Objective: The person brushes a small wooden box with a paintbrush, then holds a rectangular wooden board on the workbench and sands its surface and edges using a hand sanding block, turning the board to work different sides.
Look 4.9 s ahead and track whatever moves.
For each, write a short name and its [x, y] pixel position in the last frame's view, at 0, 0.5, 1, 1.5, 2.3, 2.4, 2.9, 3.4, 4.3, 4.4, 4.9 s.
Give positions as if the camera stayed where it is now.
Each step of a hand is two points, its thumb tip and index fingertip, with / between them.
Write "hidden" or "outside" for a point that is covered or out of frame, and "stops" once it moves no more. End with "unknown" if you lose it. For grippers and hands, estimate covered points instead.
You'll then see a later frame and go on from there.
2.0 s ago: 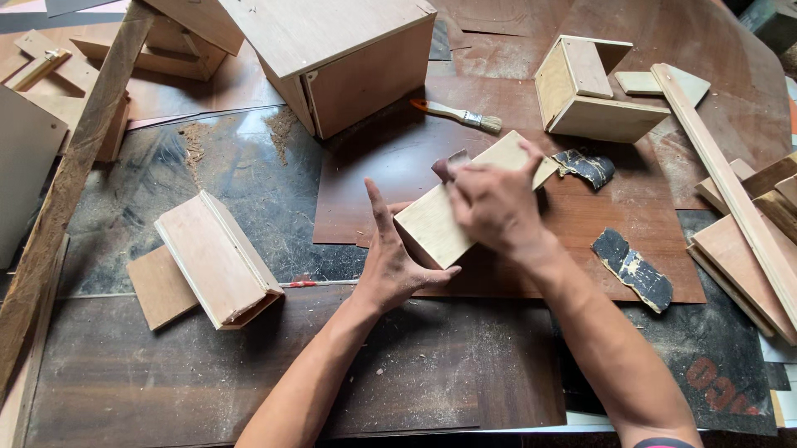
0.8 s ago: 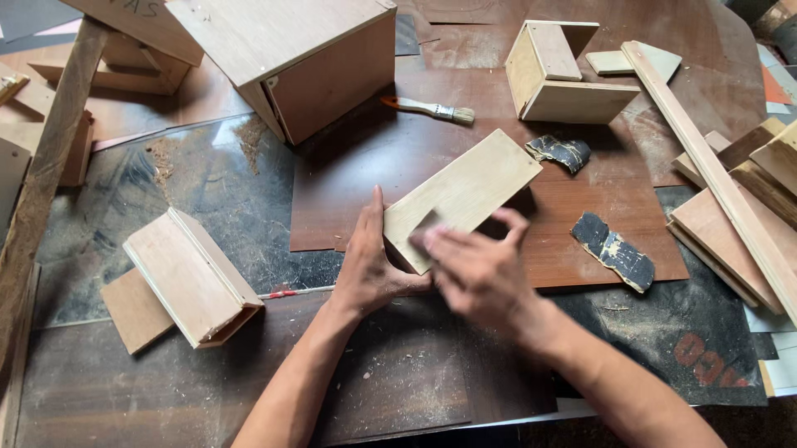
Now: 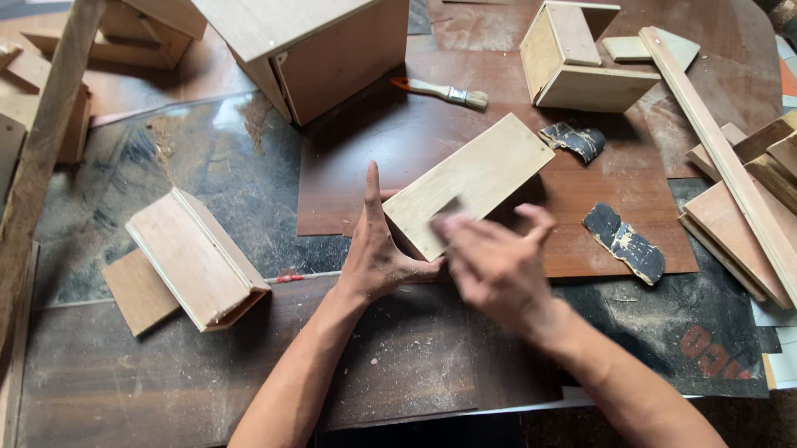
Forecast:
small folded brown sandpaper: [447, 218] [406, 218] [426, 163] [411, 177] [428, 197] [426, 214] [484, 187] [476, 196] [445, 220] [440, 230] [482, 177]
left hand: [443, 266]/[366, 163] [440, 251]/[350, 161] [442, 249]/[340, 167] [445, 255]/[344, 170] [437, 260]/[345, 167] [437, 266]/[350, 166] [431, 265]/[395, 180] [424, 266]/[396, 186] [430, 268]/[400, 186] stops
right hand: [462, 238]/[450, 225] [422, 236]/[408, 220] [417, 199]/[404, 190] [413, 199]/[409, 199] [444, 222]/[432, 204] [446, 235]/[432, 217] [470, 225]/[464, 214] [468, 231]/[460, 220] [461, 243]/[453, 228] [455, 251]/[442, 239] [465, 210]/[460, 213]

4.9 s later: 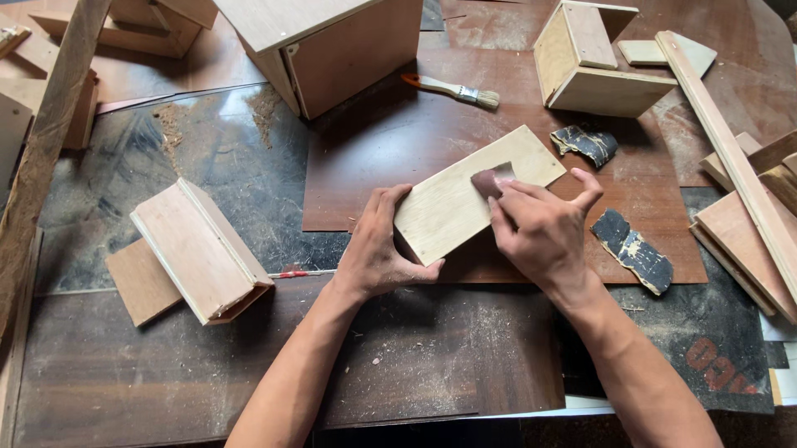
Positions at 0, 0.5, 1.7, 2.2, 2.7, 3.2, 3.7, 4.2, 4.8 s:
long pale plywood box: [476, 195] [476, 194] [472, 195] [474, 197] [476, 202] [461, 210] stops
small folded brown sandpaper: [493, 179] [449, 187] [474, 144] [462, 173] [463, 197] [493, 193] [482, 206] [476, 225] [501, 206]
left hand: [437, 270]/[408, 186] [441, 266]/[365, 159] [437, 265]/[353, 161] [436, 268]/[353, 161] [435, 271]/[360, 163] [420, 270]/[397, 173] [423, 266]/[391, 180] [422, 268]/[397, 190] [422, 267]/[399, 191]
right hand: [474, 212]/[468, 215] [449, 210]/[435, 199] [461, 169]/[452, 169] [461, 201]/[457, 198] [463, 230]/[451, 216] [485, 225]/[480, 206] [481, 233]/[478, 220] [471, 251]/[472, 241] [493, 231]/[493, 231]

